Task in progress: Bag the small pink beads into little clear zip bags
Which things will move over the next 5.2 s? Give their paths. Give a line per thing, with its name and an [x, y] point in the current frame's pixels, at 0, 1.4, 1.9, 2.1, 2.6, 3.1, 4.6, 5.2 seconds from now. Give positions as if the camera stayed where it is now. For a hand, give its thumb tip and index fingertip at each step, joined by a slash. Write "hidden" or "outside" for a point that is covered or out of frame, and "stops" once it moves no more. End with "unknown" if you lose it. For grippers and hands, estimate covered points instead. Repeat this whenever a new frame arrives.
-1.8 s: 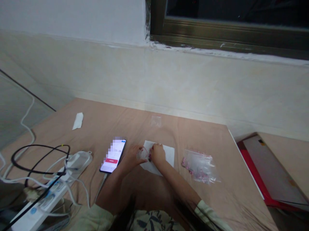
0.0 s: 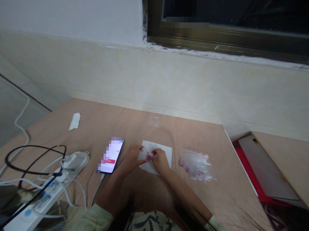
small clear zip bag: [143, 154] [142, 153] [142, 153] [143, 154] [143, 153] [143, 154] [147, 158] [150, 161]
small pink beads: [149, 157] [148, 155] [148, 155] [148, 155] [148, 156] [148, 157] [149, 161] [145, 169]
left hand: [147, 160]/[144, 149] [145, 159]/[143, 148] [145, 159]/[143, 148] [146, 159]/[144, 149] [145, 160]/[143, 148] [146, 159]/[144, 148] [151, 161]/[148, 151] [146, 157]/[147, 155]
right hand: [152, 155]/[151, 153] [149, 154]/[147, 152] [151, 154]/[149, 153] [150, 151]/[149, 149] [152, 156]/[150, 156] [150, 151]/[151, 151] [150, 159]/[149, 158] [159, 152]/[159, 153]

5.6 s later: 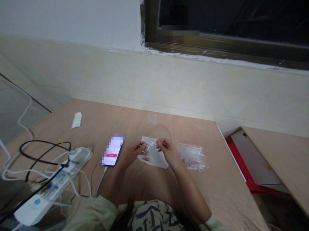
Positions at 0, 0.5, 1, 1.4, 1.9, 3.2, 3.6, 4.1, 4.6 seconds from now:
small clear zip bag: [151, 150] [150, 153] [152, 151] [151, 153] [147, 149] [152, 152] [151, 152] [154, 155] [157, 152]
small pink beads: [146, 158] [147, 162] [149, 161] [147, 162] [143, 157] [146, 158] [148, 158] [150, 162] [155, 157]
left hand: [146, 146]/[148, 146] [147, 148]/[148, 149] [148, 144]/[149, 146] [147, 146]/[147, 149] [142, 140]/[142, 142] [148, 150]/[150, 148] [149, 149]/[151, 149] [150, 151]/[152, 152] [152, 149]/[153, 151]
right hand: [158, 143]/[157, 142] [157, 146]/[158, 144] [159, 142]/[158, 145] [158, 144]/[156, 148] [154, 148]/[154, 149] [157, 146]/[157, 147] [156, 149]/[154, 150] [159, 154]/[156, 153] [163, 149]/[164, 148]

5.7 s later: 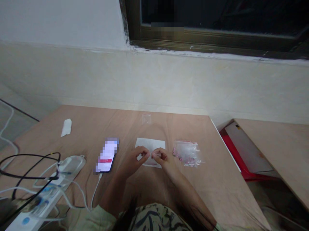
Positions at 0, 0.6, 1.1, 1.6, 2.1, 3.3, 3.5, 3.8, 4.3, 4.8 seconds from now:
small clear zip bag: [151, 158] [168, 159] [186, 151] [189, 152] stops
small clear zip bag: [147, 119] [147, 119] [147, 119] [147, 119] [147, 121] [144, 151] [142, 153] [141, 156] [136, 153] [136, 154]
left hand: [149, 154]/[149, 157] [147, 150]/[149, 150] [139, 152]/[141, 153] [138, 147]/[139, 147] [134, 145]/[135, 146] [140, 150]/[139, 153] [139, 152]/[139, 150] [136, 159]/[144, 150] [140, 159]/[138, 146] [138, 161]/[136, 150]
right hand: [154, 154]/[154, 157] [169, 151]/[169, 154] [186, 146]/[192, 142] [150, 127]/[151, 122] [152, 123]/[149, 125] [149, 149]/[149, 153] [147, 152]/[147, 155] [147, 154]/[147, 156] [148, 150]/[148, 150] [147, 154]/[144, 155]

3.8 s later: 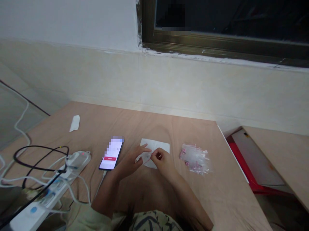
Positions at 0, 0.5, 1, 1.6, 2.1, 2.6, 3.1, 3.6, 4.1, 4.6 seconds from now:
small clear zip bag: [147, 157] [142, 153] [141, 154] [142, 155] [142, 153] [142, 153] [142, 153] [142, 153] [144, 154] [153, 160]
small pink beads: [147, 155] [147, 155] [147, 154] [148, 156] [145, 153] [147, 152] [147, 152] [147, 152] [146, 153] [154, 168]
left hand: [141, 159]/[150, 151] [145, 159]/[144, 147] [143, 161]/[141, 150] [143, 160]/[142, 149] [144, 159]/[144, 149] [142, 159]/[142, 149] [142, 158]/[141, 149] [142, 158]/[141, 148] [145, 160]/[144, 149] [148, 152]/[148, 153]
right hand: [153, 155]/[153, 157] [153, 151]/[153, 151] [151, 155]/[148, 155] [149, 156]/[148, 155] [147, 152]/[147, 151] [148, 152]/[148, 153] [148, 151]/[148, 151] [148, 151]/[147, 149] [147, 153]/[145, 152] [159, 154]/[158, 152]

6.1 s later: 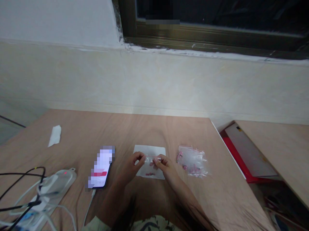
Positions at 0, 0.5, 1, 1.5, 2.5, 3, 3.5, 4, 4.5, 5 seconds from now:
small clear zip bag: [151, 166] [188, 156] [190, 158] [193, 162] stops
left hand: [145, 157]/[144, 163] [139, 171]/[141, 169] [141, 168]/[143, 166] [137, 177]/[140, 174] [136, 175]/[138, 176] stops
right hand: [154, 161]/[154, 166] [188, 154]/[189, 154] [188, 157]/[190, 158] [167, 169]/[169, 173] [172, 171]/[169, 167] [170, 172]/[169, 167] [171, 172]/[169, 167] [172, 170]/[171, 172] stops

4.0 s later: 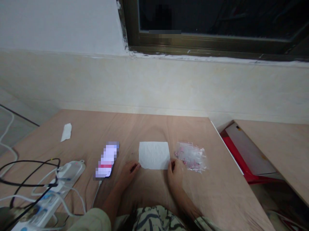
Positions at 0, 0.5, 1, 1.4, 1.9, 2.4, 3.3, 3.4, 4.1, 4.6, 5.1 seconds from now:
small clear zip bag: [190, 155] [190, 155] [190, 155] [190, 155] [189, 154] [186, 156] [149, 164] [149, 164] [150, 161] [147, 157] [146, 155]
left hand: [140, 165]/[140, 167] [140, 165]/[140, 167] [140, 165]/[140, 167] [140, 165]/[140, 168] [139, 165]/[140, 167] [142, 162]/[143, 160] [150, 170]/[149, 172] [148, 167]/[147, 170] [142, 158]/[143, 159] [139, 158]/[138, 161] [139, 156]/[138, 159]
right hand: [171, 162]/[170, 164] [171, 163]/[170, 164] [171, 163]/[170, 164] [181, 160]/[179, 152] [185, 158]/[182, 155] [189, 153]/[186, 153] [149, 165]/[151, 169] [150, 163]/[153, 168] [156, 161]/[153, 158] [157, 153]/[158, 156] [155, 158]/[155, 161]

